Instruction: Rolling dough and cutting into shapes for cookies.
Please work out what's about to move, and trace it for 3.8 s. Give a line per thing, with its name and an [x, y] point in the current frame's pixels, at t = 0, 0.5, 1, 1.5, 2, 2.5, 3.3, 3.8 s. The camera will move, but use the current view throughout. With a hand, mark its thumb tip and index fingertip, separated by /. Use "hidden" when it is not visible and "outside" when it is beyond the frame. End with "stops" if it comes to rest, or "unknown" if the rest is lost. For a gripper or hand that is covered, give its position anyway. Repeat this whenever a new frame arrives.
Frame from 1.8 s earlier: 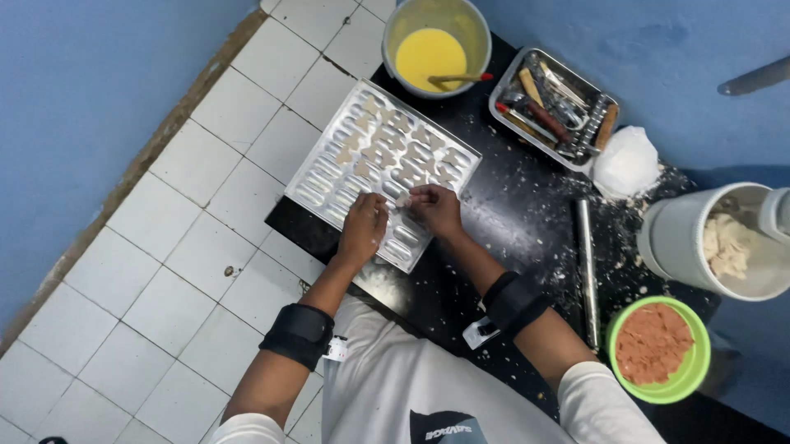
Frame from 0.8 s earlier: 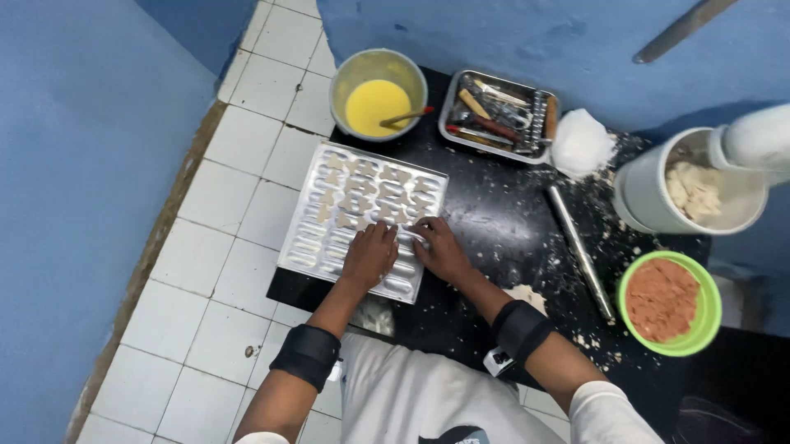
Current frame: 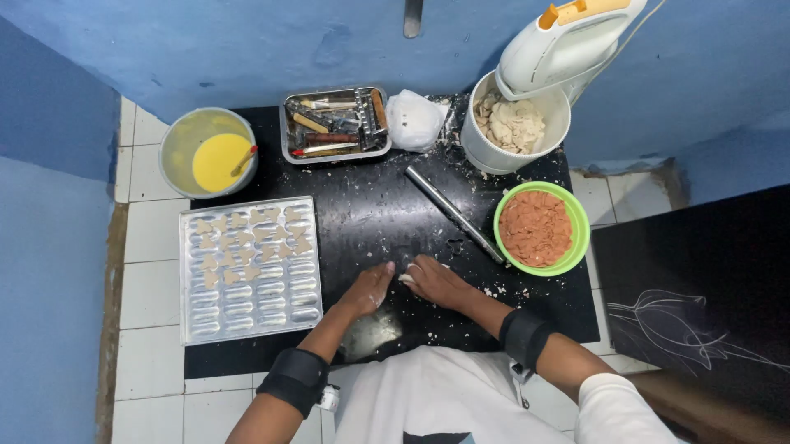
steel rolling pin: [454, 215] [454, 215] [454, 215] [454, 215] [454, 215] [451, 209] [419, 238] [418, 234]
large piece of pale dough: [407, 279] [393, 259] [401, 249] [405, 247] [409, 246] stops
left hand: [392, 264]/[390, 268] [392, 227]/[401, 251] [387, 222]/[413, 236] [398, 218]/[397, 226] [445, 279]/[429, 229] [405, 269]/[405, 248] [369, 230]/[362, 211] [375, 221]/[366, 194]
right hand: [407, 290]/[411, 278] [394, 262]/[396, 226] [413, 273]/[421, 226] [399, 243]/[404, 241] [409, 270]/[409, 230] [459, 231]/[461, 206] [426, 215]/[432, 195] [420, 215]/[427, 185]

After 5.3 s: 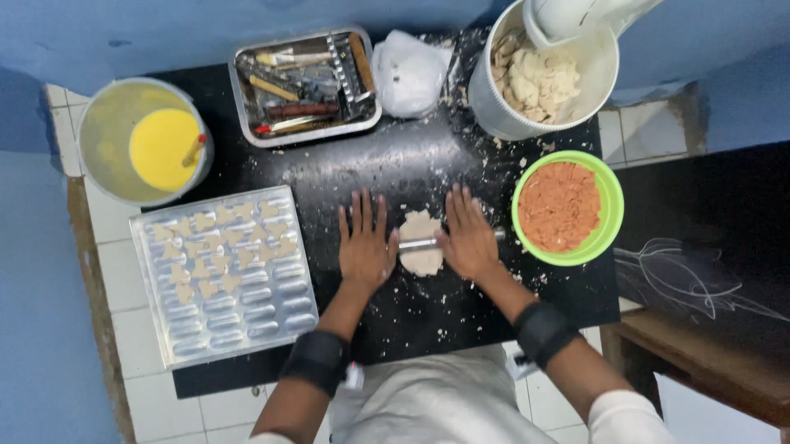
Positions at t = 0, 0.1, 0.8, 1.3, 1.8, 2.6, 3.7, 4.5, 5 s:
steel rolling pin: [432, 242] [433, 252] [433, 246] [418, 226] [443, 195] [449, 201] stops
large piece of pale dough: [421, 243] [421, 243] [421, 243] [421, 243] [423, 239] [419, 241] [421, 243] [425, 269] [426, 268]
small metal cookie cutter: hidden hidden hidden hidden hidden [420, 245] [455, 261] hidden hidden
left hand: [396, 231]/[380, 196] [395, 255]/[381, 222] [400, 252]/[386, 217] [416, 302]/[424, 285] [426, 259]/[424, 229] [394, 264]/[386, 224] [406, 241]/[404, 207] [407, 271]/[394, 235] [413, 268]/[402, 242]
right hand: [436, 234]/[452, 196] [436, 243]/[450, 205] [438, 250]/[449, 211] [457, 243]/[455, 228] [478, 229]/[476, 204] [426, 254]/[416, 238] [452, 262]/[452, 235] [453, 276]/[438, 261] [442, 259]/[435, 243]

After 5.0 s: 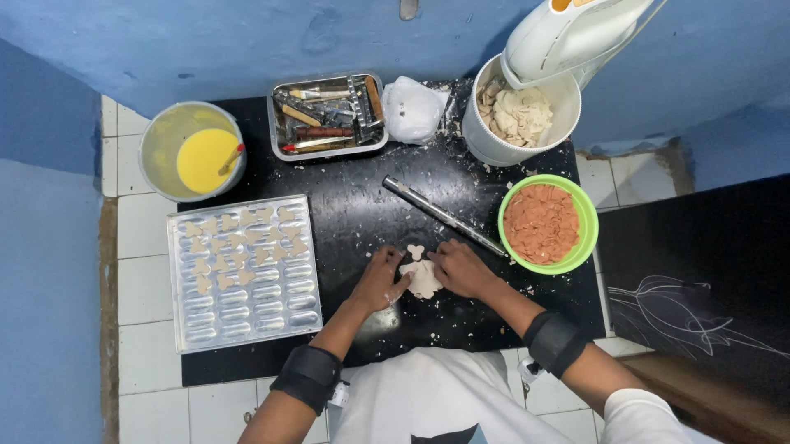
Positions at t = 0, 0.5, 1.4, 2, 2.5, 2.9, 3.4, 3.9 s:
small cut dough shape: [416, 252] [416, 252] [421, 251] [420, 253] [399, 251] [311, 276] [255, 284] [257, 264]
left hand: [410, 276]/[401, 254] [404, 269]/[403, 246] [409, 255]/[413, 247] [407, 253]/[415, 245] [402, 252]/[397, 241] [304, 279]/[286, 257] [251, 305]/[247, 289] [268, 308]/[258, 277]
right hand: [437, 270]/[430, 256] [430, 275]/[422, 255] [429, 260]/[420, 243] [427, 259]/[424, 245] [405, 257]/[406, 251] [318, 276]/[320, 272] [257, 282]/[259, 273] [282, 271]/[281, 260]

